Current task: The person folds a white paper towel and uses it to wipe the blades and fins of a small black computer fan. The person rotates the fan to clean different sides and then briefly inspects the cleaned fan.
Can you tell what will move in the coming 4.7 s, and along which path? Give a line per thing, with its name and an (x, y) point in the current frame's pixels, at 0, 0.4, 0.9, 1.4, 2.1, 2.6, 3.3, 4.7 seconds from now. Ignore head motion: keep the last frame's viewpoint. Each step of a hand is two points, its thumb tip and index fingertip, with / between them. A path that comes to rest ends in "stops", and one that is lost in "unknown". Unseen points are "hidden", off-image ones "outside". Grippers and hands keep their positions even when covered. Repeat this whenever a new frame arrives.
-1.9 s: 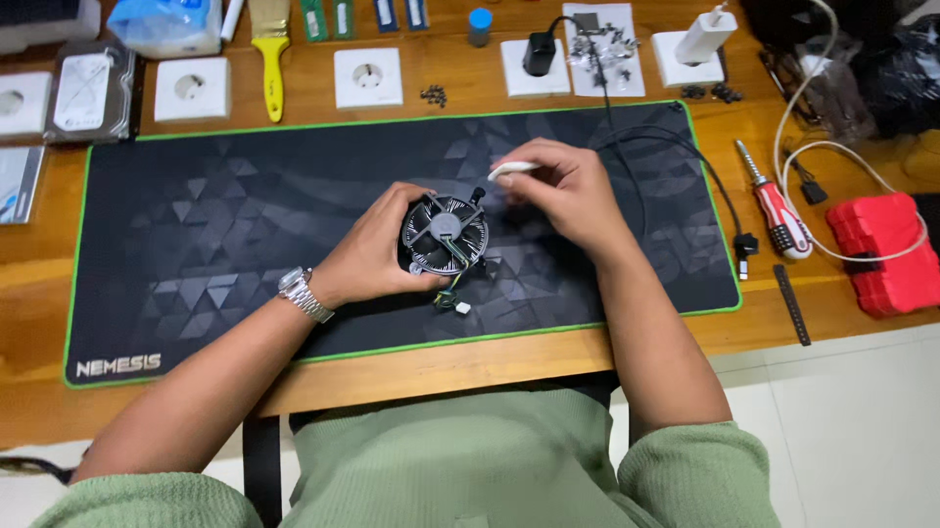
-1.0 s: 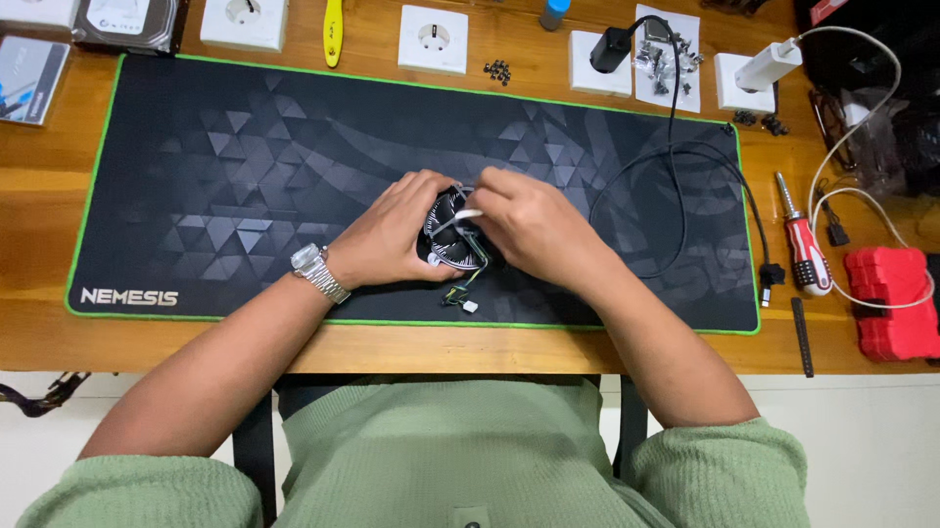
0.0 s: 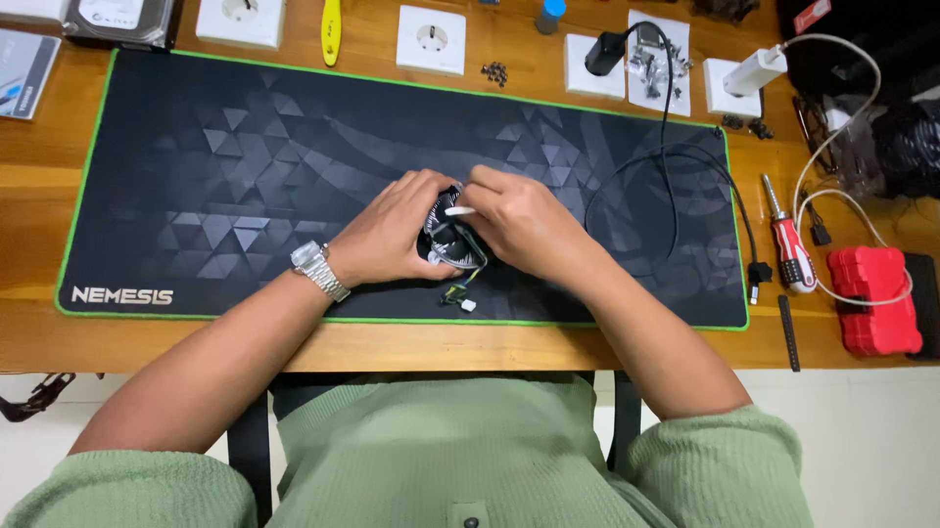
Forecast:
folded white paper towel: (460, 211) (541, 143) (535, 155) (483, 206) (456, 217) (460, 219) (478, 203) (462, 188)
right hand: (461, 213)/(473, 213) (539, 144)/(528, 139) (533, 155)/(521, 154) (478, 209)/(477, 202) (456, 219)/(466, 218) (464, 224)/(473, 223) (489, 214)/(493, 223) (474, 203)/(466, 203)

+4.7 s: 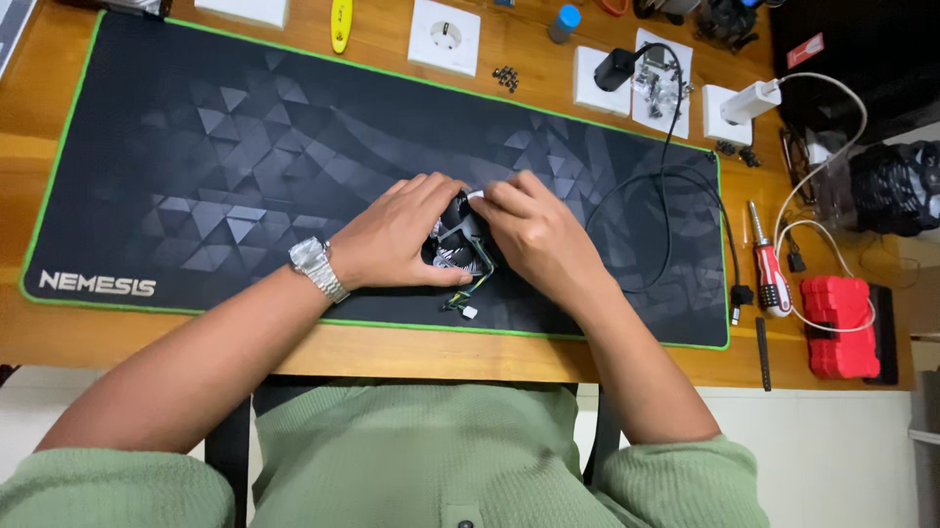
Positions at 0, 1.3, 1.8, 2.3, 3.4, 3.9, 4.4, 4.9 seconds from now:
folded white paper towel: (474, 195) (487, 216) (475, 224) (488, 231) (489, 216) (473, 227) (481, 238) (536, 228)
left hand: (469, 281)/(468, 193) (468, 279)/(471, 193) (467, 282)/(471, 193) (469, 283)/(469, 194) (469, 284)/(471, 194) (468, 281)/(470, 194) (469, 282)/(468, 194) (483, 288)/(468, 169)
right hand: (485, 211)/(476, 211) (504, 227)/(492, 230) (487, 240)/(474, 243) (499, 249)/(489, 251) (499, 227)/(491, 228) (484, 250)/(475, 250) (490, 248)/(487, 250) (544, 225)/(529, 209)

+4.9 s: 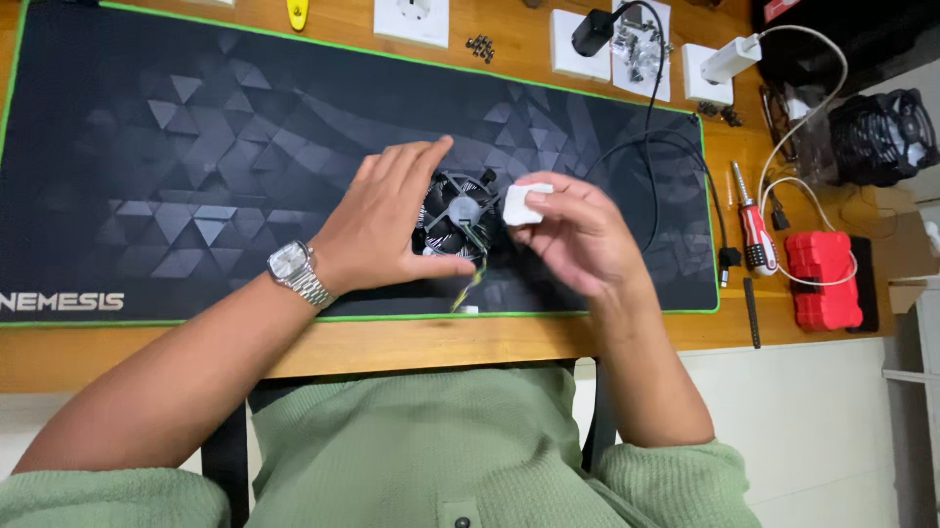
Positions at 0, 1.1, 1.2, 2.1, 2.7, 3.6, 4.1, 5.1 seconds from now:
folded white paper towel: (524, 204) (475, 207) (472, 208) (486, 230) (470, 225) (472, 228) (465, 224) (474, 224)
left hand: (474, 271)/(449, 146) (451, 201)/(451, 198) (449, 197)/(447, 200) (443, 276)/(452, 170) (447, 276)/(455, 172) (443, 278)/(460, 196) stops
right hand: (532, 200)/(516, 185) (458, 209)/(457, 197) (456, 213)/(456, 203) (487, 235)/(488, 213) (481, 228)/(466, 218) (482, 222)/(487, 237) (473, 224)/(480, 233) (480, 223)/(487, 227)

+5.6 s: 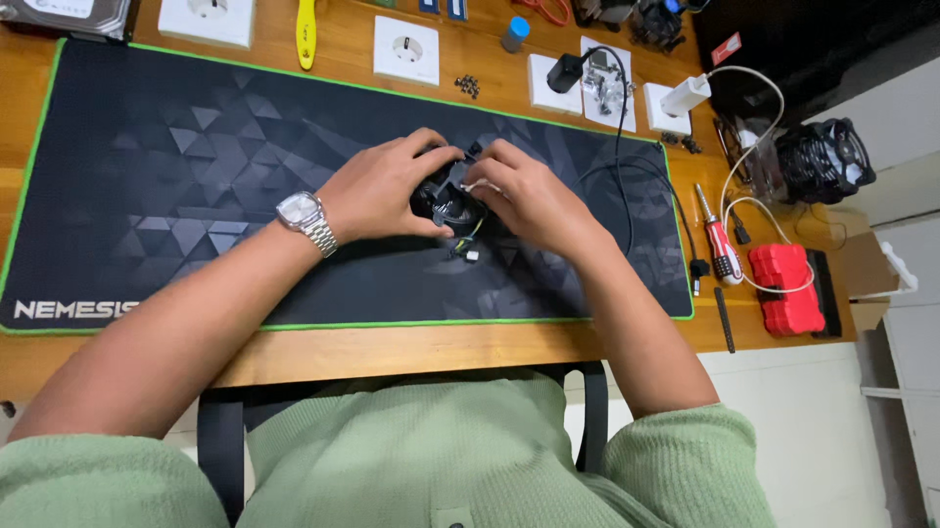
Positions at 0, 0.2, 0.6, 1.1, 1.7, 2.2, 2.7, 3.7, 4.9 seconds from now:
folded white paper towel: (473, 185) (461, 178) (458, 178) (471, 182) (479, 172) (486, 164) (483, 174) (463, 168) (472, 187)
left hand: (446, 238)/(456, 159) (449, 232)/(454, 155) (453, 230)/(454, 149) (452, 227)/(454, 147) (452, 230)/(457, 151) (452, 235)/(453, 148) (457, 191)/(454, 154) (440, 147)/(432, 162) (443, 232)/(446, 136)
right hand: (476, 188)/(478, 187) (467, 177)/(472, 182) (467, 177)/(469, 186) (483, 178)/(486, 189) (468, 180)/(474, 190) (484, 171)/(477, 162) (485, 175)/(480, 164) (446, 168)/(445, 162) (468, 184)/(460, 182)

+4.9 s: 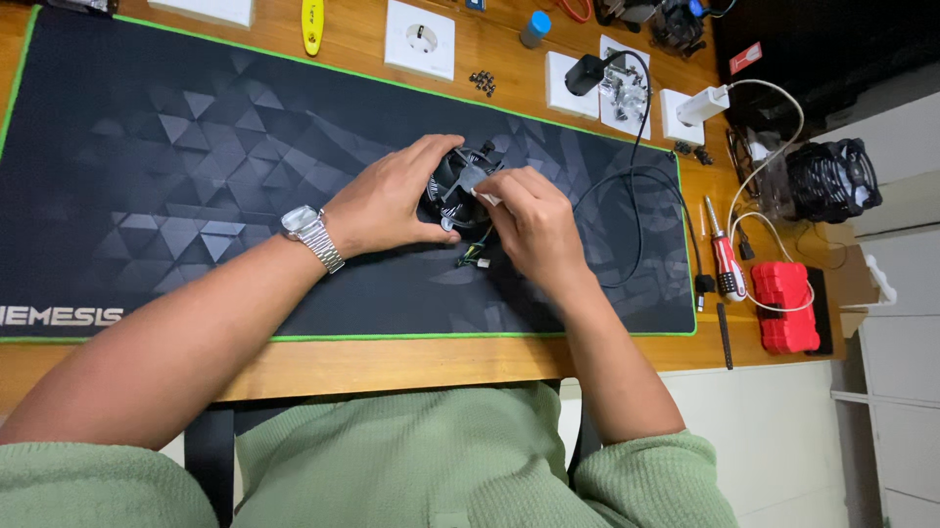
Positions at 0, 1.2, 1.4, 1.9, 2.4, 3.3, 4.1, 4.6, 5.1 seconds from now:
small black computer fan: (463, 188) (464, 186) (462, 187) (469, 200) (478, 207) stops
folded white paper towel: (489, 197) (495, 187) (493, 187) (513, 197) (513, 205) (520, 205) (491, 209) (509, 209) (531, 204)
left hand: (454, 240)/(463, 139) (451, 238)/(457, 140) (451, 242)/(457, 140) (466, 246)/(470, 149) (467, 255)/(476, 159) (464, 255)/(476, 156) (468, 253)/(474, 156) (464, 255)/(486, 162) (466, 251)/(483, 161)
right hand: (485, 193)/(477, 191) (491, 189)/(485, 182) (488, 188)/(484, 184) (510, 195)/(515, 189) (509, 203)/(507, 202) (520, 203)/(508, 198) (495, 209)/(499, 219) (510, 211)/(515, 209) (524, 209)/(525, 206)

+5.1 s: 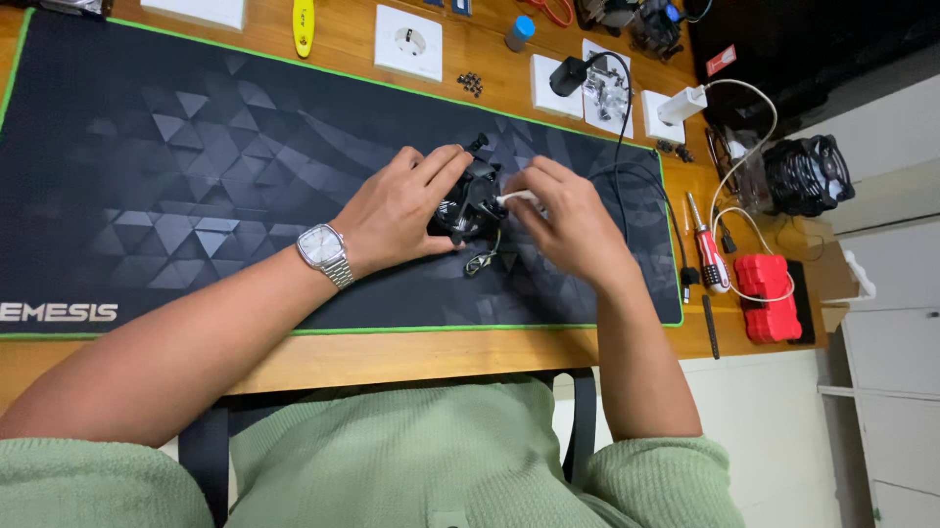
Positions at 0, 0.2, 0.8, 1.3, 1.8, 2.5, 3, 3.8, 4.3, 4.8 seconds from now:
small black computer fan: (468, 202) (467, 203) (468, 201) (465, 202) (461, 201) (463, 196) (462, 194) (461, 185) stops
folded white paper towel: (517, 197) (498, 201) (518, 196) (489, 193) (478, 204) (473, 165) (470, 152) (471, 166) (458, 151) (468, 176)
left hand: (456, 246)/(469, 157) (455, 243)/(475, 158) (455, 242)/(480, 168) (454, 249)/(467, 156) (448, 243)/(465, 148) (456, 243)/(464, 141) (444, 240)/(459, 134) (450, 231)/(457, 144) stops
right hand: (510, 202)/(511, 199) (496, 201)/(497, 204) (508, 199)/(509, 195) (484, 195)/(480, 190) (478, 200)/(471, 200) (475, 165)/(467, 160) (470, 151)/(464, 142) (489, 173)/(472, 168) (470, 159)/(458, 157) (481, 187)/(468, 186)

